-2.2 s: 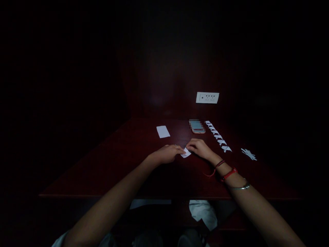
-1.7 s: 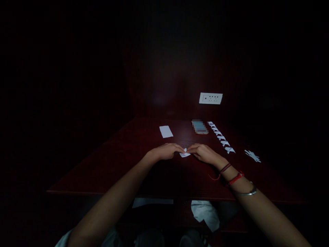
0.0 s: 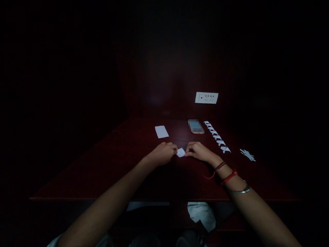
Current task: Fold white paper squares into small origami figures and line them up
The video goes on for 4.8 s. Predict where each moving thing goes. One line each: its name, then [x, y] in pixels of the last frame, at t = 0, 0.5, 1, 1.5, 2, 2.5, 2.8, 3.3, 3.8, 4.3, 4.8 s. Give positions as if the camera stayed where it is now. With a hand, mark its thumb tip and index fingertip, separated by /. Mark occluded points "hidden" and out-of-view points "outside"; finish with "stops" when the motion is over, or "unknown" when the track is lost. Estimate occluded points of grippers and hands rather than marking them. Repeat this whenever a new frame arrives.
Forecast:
right hand: [186, 155]/[186, 154] [186, 151]/[183, 148] [185, 153]/[184, 150] [185, 153]/[184, 151] [186, 153]/[185, 154] [186, 156]/[185, 158] [187, 156]/[184, 159] [187, 157]/[182, 156] [189, 159]/[190, 159] [189, 156]/[182, 153] [187, 156]/[184, 156]

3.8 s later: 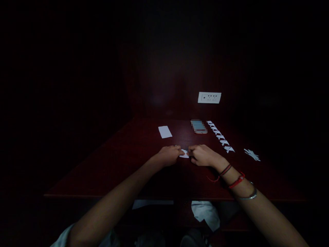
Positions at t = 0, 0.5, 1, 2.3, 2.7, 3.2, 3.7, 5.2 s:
right hand: [193, 158]/[193, 159] [192, 156]/[186, 152] [191, 155]/[187, 155] [191, 152]/[191, 153] [191, 152]/[192, 154] [195, 154]/[188, 156] [198, 152]/[191, 153] [192, 153]/[190, 155]

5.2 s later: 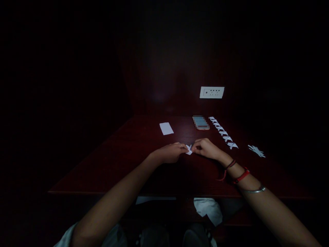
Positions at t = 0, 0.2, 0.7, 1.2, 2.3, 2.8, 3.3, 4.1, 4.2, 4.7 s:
left hand: [179, 154]/[191, 153] [180, 154]/[190, 152] [179, 156]/[193, 152] [182, 156]/[191, 153] [185, 154]/[193, 155] [185, 157]/[194, 155] stops

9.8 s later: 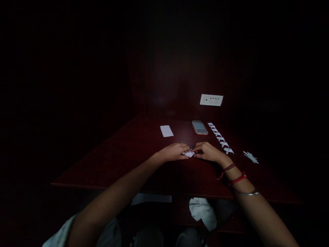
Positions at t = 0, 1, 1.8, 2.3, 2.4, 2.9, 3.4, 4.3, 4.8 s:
left hand: [189, 158]/[189, 153] [186, 151]/[189, 143] [181, 155]/[189, 152] [179, 155]/[189, 154] [179, 155]/[190, 154] [182, 157]/[190, 156] [182, 158]/[189, 157] [181, 156]/[190, 157] [181, 154]/[187, 155]

